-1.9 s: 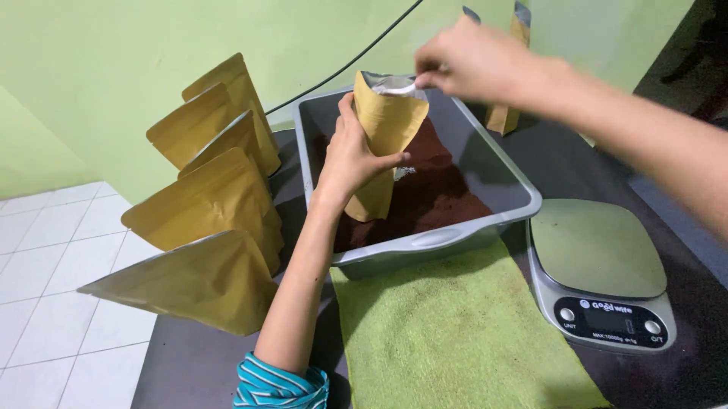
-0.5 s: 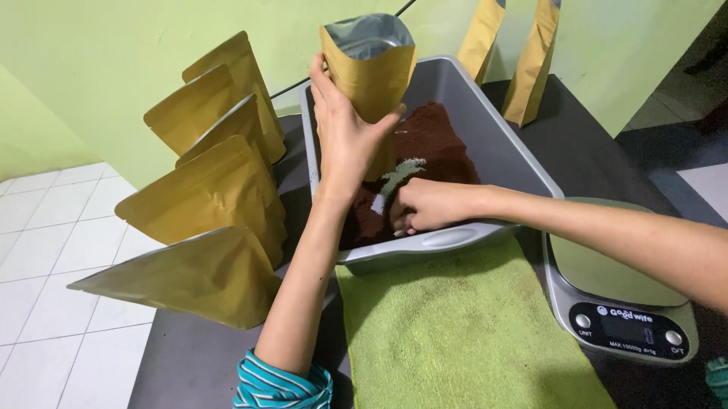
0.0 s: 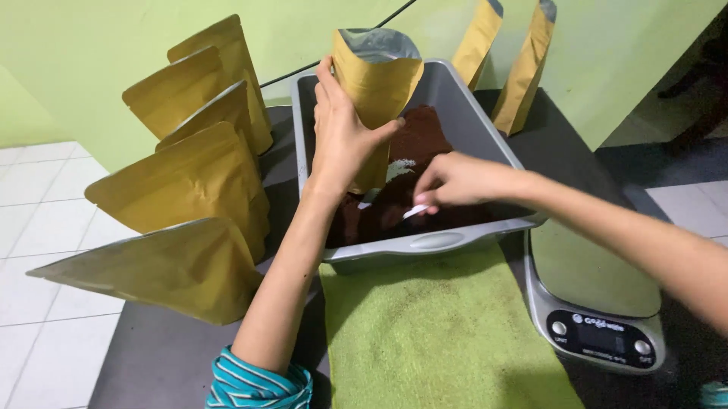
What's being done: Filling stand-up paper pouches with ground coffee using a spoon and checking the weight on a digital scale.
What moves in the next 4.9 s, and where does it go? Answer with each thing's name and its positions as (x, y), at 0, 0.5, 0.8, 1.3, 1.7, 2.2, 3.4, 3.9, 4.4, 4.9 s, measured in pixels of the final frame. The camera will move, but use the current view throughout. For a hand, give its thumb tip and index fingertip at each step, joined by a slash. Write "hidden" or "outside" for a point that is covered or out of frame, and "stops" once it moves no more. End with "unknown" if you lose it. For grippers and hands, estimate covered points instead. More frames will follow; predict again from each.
kraft paper stand-up pouch: (373, 105) (375, 119) (390, 126) (379, 125) (334, 63) (340, 75) (376, 116) (388, 121) (372, 117) (347, 77)
white plastic spoon: (414, 211) (493, 116) (489, 63) (413, 60) (429, 125) (369, 195) (480, 141) (476, 54) (462, 38) (460, 207)
left hand: (405, 120)/(334, 54) (404, 140)/(341, 68) (414, 156)/(368, 75) (405, 146)/(353, 76) (372, 73)/(278, 25) (376, 76)/(286, 30) (401, 137)/(351, 73) (404, 151)/(368, 74) (394, 136)/(346, 72) (377, 85)/(300, 35)
right hand: (418, 200)/(426, 214) (519, 107)/(515, 120) (513, 49)/(511, 66) (462, 53)/(453, 55) (455, 126)/(455, 120) (380, 187)/(370, 188) (507, 130)/(503, 143) (510, 30)/(510, 41) (516, 48)/(502, 45) (472, 186)/(475, 185)

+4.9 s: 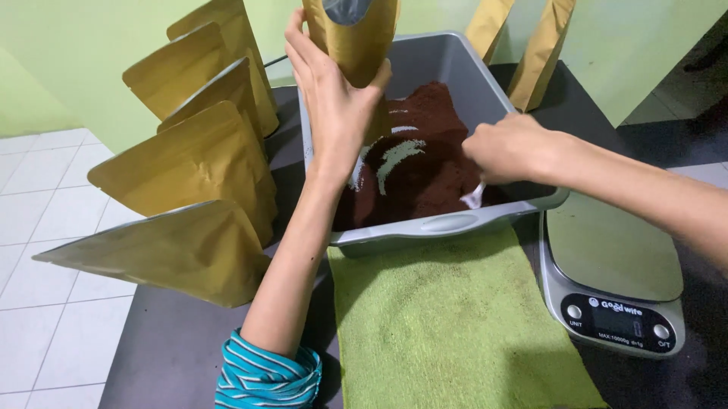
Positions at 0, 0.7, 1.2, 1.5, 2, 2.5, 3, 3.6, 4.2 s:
kraft paper stand-up pouch: (356, 57) (373, 71) (376, 84) (386, 100) (398, 107) (379, 91) (331, 34) (351, 43) (380, 90)
white plastic spoon: (475, 193) (395, 216) (452, 168) (500, 107) (468, 45) (426, 80) (403, 99) (387, 183) (420, 199)
left hand: (388, 64)/(306, 12) (399, 87)/(328, 26) (401, 103)/(340, 39) (407, 121)/(358, 54) (419, 140)/(377, 54) (403, 105)/(343, 47) (373, 45)/(267, 6) (385, 59)/(292, 8) (403, 110)/(350, 45)
right hand: (488, 171)/(491, 169) (399, 204)/(402, 219) (467, 157)/(465, 168) (532, 95)/(521, 102) (492, 28)/(492, 45) unknown

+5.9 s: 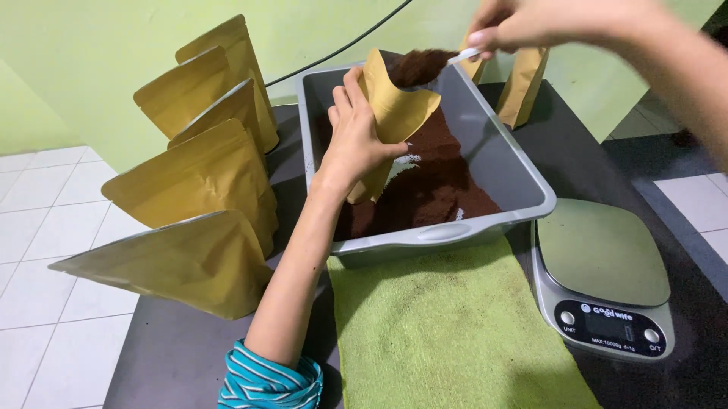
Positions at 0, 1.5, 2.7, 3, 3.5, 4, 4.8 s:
kraft paper stand-up pouch: (389, 123) (358, 86) (385, 117) (393, 121) (392, 122) (372, 104) (361, 87)
white plastic spoon: hidden (406, 229) (515, 79) (469, 49) (432, 70) (499, 197) (419, 183)
left hand: (411, 152)/(364, 70) (384, 102)/(314, 48) (406, 141)/(360, 74) (414, 149)/(368, 71) (412, 147)/(365, 70) (404, 109)/(343, 71) (393, 96)/(330, 59)

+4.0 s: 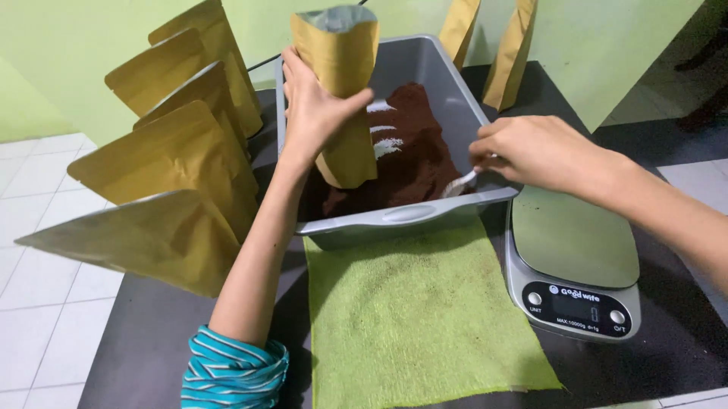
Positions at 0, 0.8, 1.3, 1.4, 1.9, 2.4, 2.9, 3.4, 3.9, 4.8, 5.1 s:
kraft paper stand-up pouch: (340, 89) (326, 71) (338, 82) (338, 83) (365, 113) (369, 112) (367, 66) (471, 180) (461, 259) (502, 260) (652, 203)
white plastic spoon: (464, 182) (394, 169) (411, 166) (431, 153) (475, 26) (425, 13) (519, 181) stops
left hand: (371, 94)/(310, 55) (359, 80)/(292, 42) (369, 93)/(297, 51) (370, 94)/(295, 51) (393, 127)/(343, 82) (396, 124)/(344, 77) (402, 70)/(334, 20) (568, 233)/(436, 142) (455, 333)/(440, 259) (404, 297)/(436, 285) (533, 246)/(551, 245)
right hand: (484, 169)/(477, 163) (417, 158)/(413, 161) (423, 155)/(425, 159) (449, 142)/(450, 148) (506, 10)/(513, 31) (470, 12)/(478, 13) (487, 182)/(483, 154) (514, 250)/(538, 258) (509, 279)/(519, 288) (524, 291)/(528, 297) (661, 262)/(663, 277)

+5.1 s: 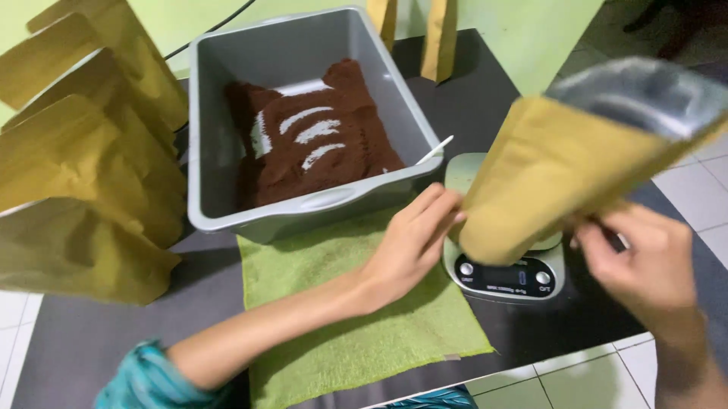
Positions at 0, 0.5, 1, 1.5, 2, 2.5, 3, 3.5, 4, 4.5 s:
kraft paper stand-up pouch: (563, 165) (552, 130) (547, 130) (547, 130) (552, 135) (437, 121) (261, 65) (289, 103) (296, 114) (297, 113)
white plastic spoon: (435, 151) (435, 151) (435, 151) (435, 151) (435, 151) (421, 129) (407, 107) (393, 85) (359, 74) (342, 79)
left hand: (452, 218)/(468, 215) (476, 170)/(474, 147) (473, 168)/(468, 146) (473, 168)/(466, 149) (532, 202)/(495, 137) (456, 242)/(309, 64) (288, 121)/(228, 34) (291, 158)/(269, 95) (298, 168)/(279, 105) (298, 168)/(279, 104)
right hand: (576, 221)/(578, 236) (578, 171)/(584, 174) (611, 166)/(601, 161) (596, 170)/(587, 170) (569, 179)/(573, 195) (485, 224)/(477, 204) (403, 170)/(405, 163) (435, 92)/(426, 80) (388, 84)/(386, 71) (341, 93)/(336, 83)

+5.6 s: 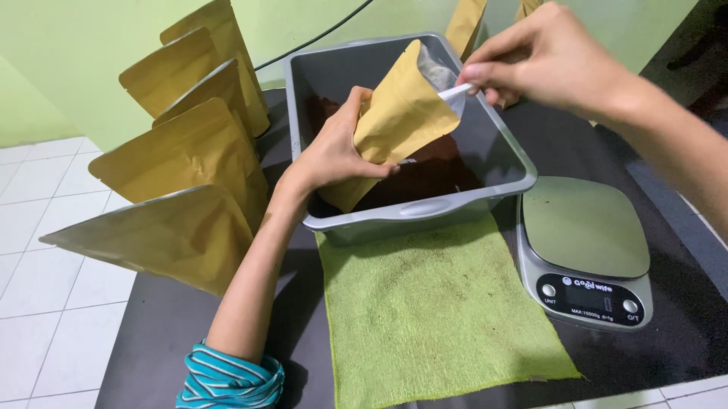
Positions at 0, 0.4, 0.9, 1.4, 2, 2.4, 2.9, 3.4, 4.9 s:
kraft paper stand-up pouch: (398, 119) (392, 116) (365, 104) (389, 114) (394, 120) (385, 116) (372, 99) (487, 139) (674, 181)
white plastic spoon: (455, 91) (461, 76) (516, 31) (475, 43) (454, 93) (476, 67) (497, 111) (508, 181) (508, 181)
left hand: (396, 169)/(378, 112) (395, 164)/(373, 108) (388, 137)/(348, 94) (394, 160)/(371, 106) (397, 170)/(377, 114) (393, 160)/(367, 109) (394, 139)/(350, 86) (539, 220)/(423, 113) (622, 248)/(607, 182)
right hand: (464, 79)/(457, 74) (494, 59)/(489, 60) (569, 12)/(563, 19) (536, 37)/(527, 29) (454, 86)/(447, 81) (535, 51)/(518, 49) (559, 119)/(541, 104) (494, 266)/(500, 214) (680, 234)/(680, 237)

